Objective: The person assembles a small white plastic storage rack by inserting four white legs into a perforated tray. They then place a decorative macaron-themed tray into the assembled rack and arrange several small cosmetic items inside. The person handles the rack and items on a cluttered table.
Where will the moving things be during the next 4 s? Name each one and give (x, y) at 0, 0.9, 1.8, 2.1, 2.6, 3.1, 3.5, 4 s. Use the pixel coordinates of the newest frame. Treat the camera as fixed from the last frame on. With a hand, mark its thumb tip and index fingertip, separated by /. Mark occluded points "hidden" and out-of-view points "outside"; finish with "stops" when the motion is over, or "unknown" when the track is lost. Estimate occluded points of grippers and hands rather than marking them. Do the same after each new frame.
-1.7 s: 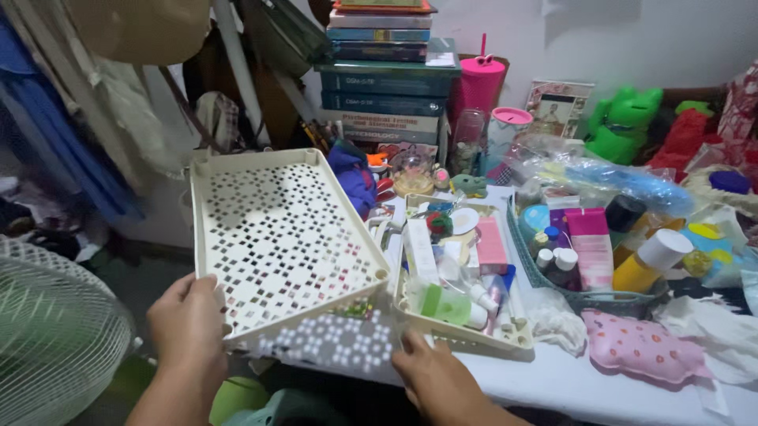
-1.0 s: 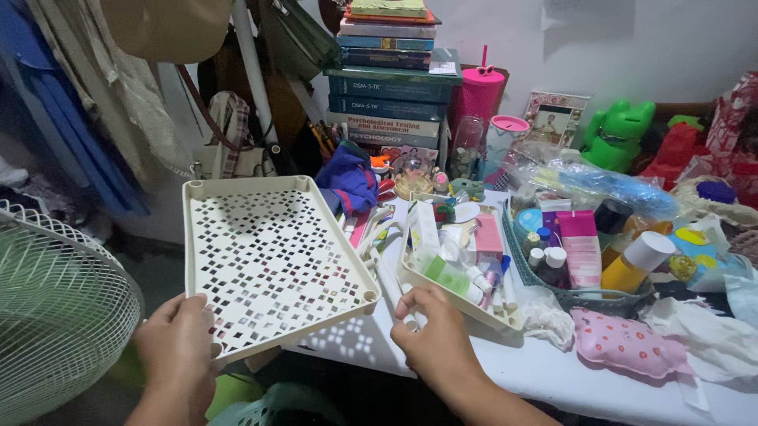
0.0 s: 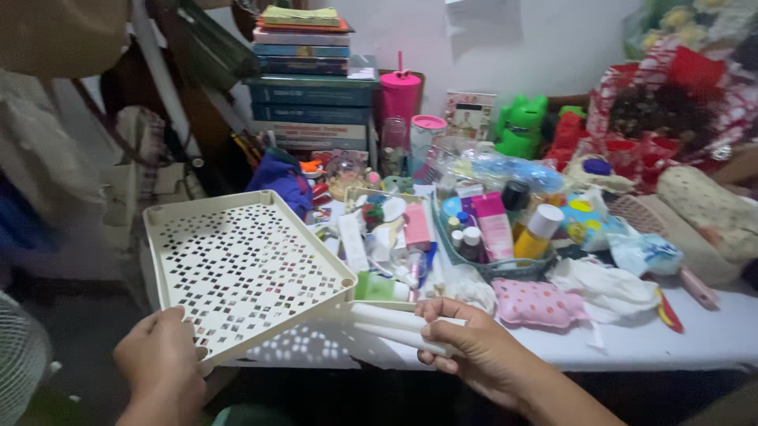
cream perforated plastic tray: (240, 272) (243, 261) (291, 221) (332, 208) (386, 211) (380, 214) (365, 212) (361, 217)
bunch of white plastic legs: (405, 328) (450, 250) (450, 198) (446, 181) (401, 192) (412, 219) (398, 216) (397, 203)
left hand: (178, 315)/(180, 313) (181, 302)/(184, 300) (233, 236)/(233, 239) (275, 218)/(278, 218) (335, 216)/(342, 218) (314, 215)/(319, 215) (304, 217)/(310, 219) (307, 224)/(313, 223)
right hand: (424, 327)/(429, 323) (503, 274)/(505, 266) (454, 238)/(452, 225) (445, 221)/(442, 206) (399, 234)/(395, 215) (441, 224)/(431, 208) (420, 236)/(423, 231) (379, 244)/(408, 221)

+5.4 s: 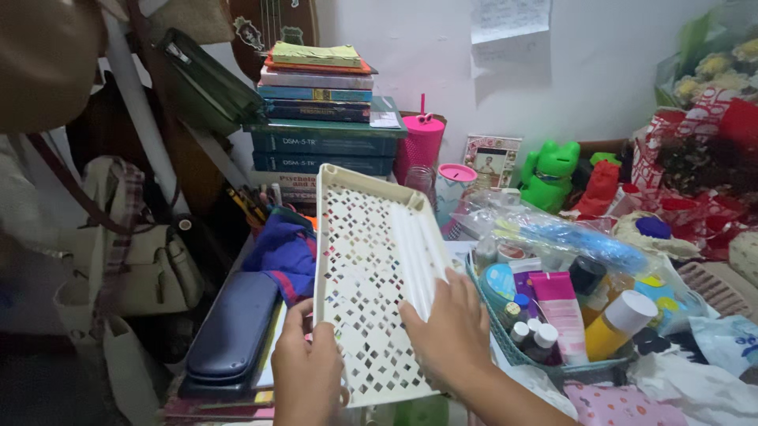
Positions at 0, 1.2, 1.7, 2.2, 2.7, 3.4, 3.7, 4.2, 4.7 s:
cream perforated plastic tray: (381, 284) (312, 315) (232, 283) (292, 262) (350, 279) (358, 285) (367, 286) (349, 279) (301, 265)
bunch of white plastic legs: (417, 263) (381, 307) (356, 313) hidden hidden hidden (477, 348) (496, 330) (502, 313)
left hand: (327, 322)/(321, 305) (230, 346)/(233, 331) (135, 336)/(132, 322) (206, 305)/(214, 293) (277, 309)/(279, 298) (284, 306)/(290, 299) (290, 301)/(294, 300) (281, 304)/(287, 303) (237, 298)/(248, 297)
right hand: (404, 311)/(441, 279) (362, 297)/(362, 303) (353, 296)/(350, 299) (499, 365)/(502, 356) (469, 409)/(487, 348) (460, 399)/(482, 369) (467, 385)/(490, 368) (517, 405)/(507, 398) (504, 380)/(485, 356)

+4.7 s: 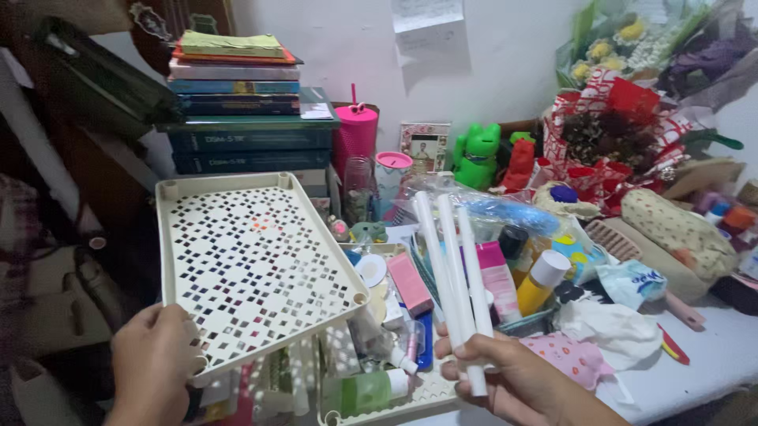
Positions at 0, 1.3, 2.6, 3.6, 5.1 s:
cream perforated plastic tray: (252, 270) (701, 317) outside (266, 301) (383, 285)
bunch of white plastic legs: (456, 290) outside outside (490, 281) (706, 369)
white lace-edged basket with macaron print: hidden outside outside (391, 251) (365, 265)
left hand: (182, 314)/(195, 311) (591, 312)/(593, 320) (672, 379)/(671, 377) (169, 381)/(193, 366) outside/(739, 376)
right hand: (462, 352)/(444, 332) outside outside (437, 320)/(440, 315) outside

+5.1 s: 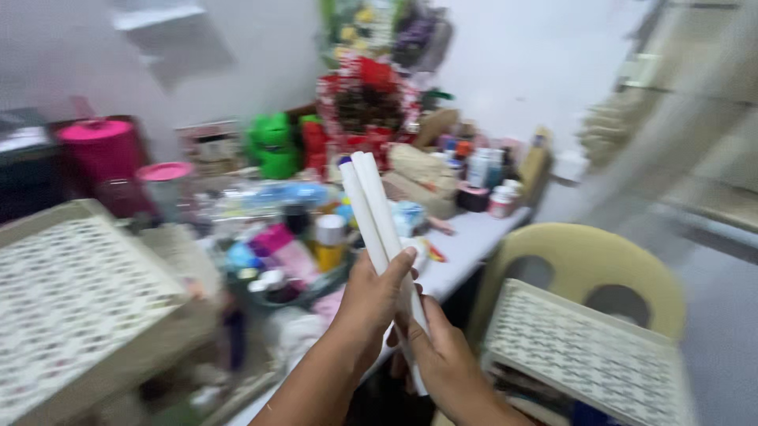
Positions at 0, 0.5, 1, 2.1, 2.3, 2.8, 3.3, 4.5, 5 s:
bunch of white plastic legs: (385, 260) (535, 271) (552, 297) (468, 298) (476, 297) (481, 294) (478, 292) (486, 259) (491, 252)
white plastic leg: hidden hidden hidden (575, 233) (571, 232) (569, 232) (564, 237) (550, 227) (550, 227)
left hand: (412, 252)/(407, 257) (559, 260)/(542, 270) (577, 288)/(581, 296) (487, 288)/(476, 295) (494, 289)/(483, 294) (500, 284)/(490, 292) (496, 282)/(485, 291) (503, 253)/(494, 260) (511, 249)/(502, 252)
right hand: (402, 317)/(397, 301) (550, 303)/(553, 301) (571, 249)/(562, 259) (557, 240)/(556, 244) (552, 239)/(553, 245) (547, 238)/(547, 240) (542, 244)/(546, 251) (541, 133)/(537, 142) (507, 156)/(506, 168)

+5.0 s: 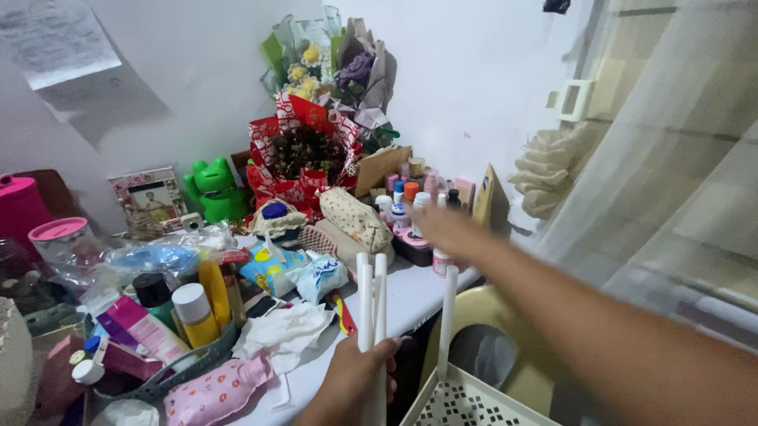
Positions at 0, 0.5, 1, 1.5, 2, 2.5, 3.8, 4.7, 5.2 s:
bunch of white plastic legs: (372, 346) (365, 345) (354, 352) (362, 356) (357, 358) (346, 362) outside outside outside
white plastic leg: (447, 322) (446, 324) (443, 310) (434, 323) (437, 322) (443, 321) (414, 388) stops
white plastic leg: hidden hidden hidden hidden hidden hidden (407, 393) outside outside
left hand: (397, 344)/(392, 344) (389, 346)/(382, 343) (379, 349)/(372, 354) (385, 355)/(376, 362) (383, 359)/(376, 363) (371, 362)/(365, 368) (321, 420)/outside outside outside
right hand: (405, 206)/(420, 217) (409, 246)/(416, 249) (448, 238)/(438, 253) (418, 281)/(423, 280) (428, 286)/(429, 281) (427, 288)/(437, 281) (395, 351)/(409, 367) (356, 396)/outside (348, 340)/(371, 378)

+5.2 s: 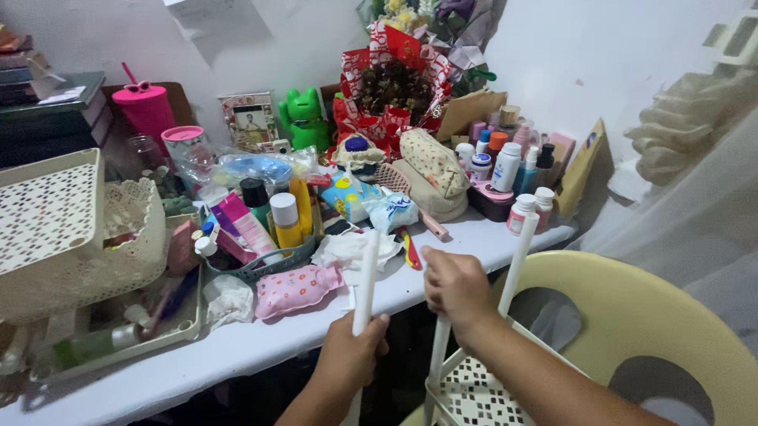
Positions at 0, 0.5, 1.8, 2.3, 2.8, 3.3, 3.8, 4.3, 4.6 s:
bunch of white plastic legs: (361, 325) (363, 324) (374, 319) (389, 328) (379, 351) (379, 379) (416, 405) (424, 391) (410, 384)
white plastic leg: (442, 325) (440, 322) (440, 321) (440, 321) (438, 330) (447, 323) (440, 317) (465, 307) (460, 304)
left hand: (384, 319)/(382, 335) (386, 320)/(381, 336) (397, 317)/(396, 333) (410, 327)/(417, 334) (397, 348)/(404, 359) (399, 384)/(403, 393) (419, 375)/(437, 385) (426, 365)/(432, 373) (422, 374)/(422, 377)
right hand: (428, 249)/(444, 282) (438, 247)/(440, 285) (421, 246)/(451, 271) (430, 244)/(450, 275) (422, 258)/(441, 285) (434, 248)/(456, 277) (418, 248)/(427, 279) (461, 235)/(483, 271) (455, 233)/(476, 268)

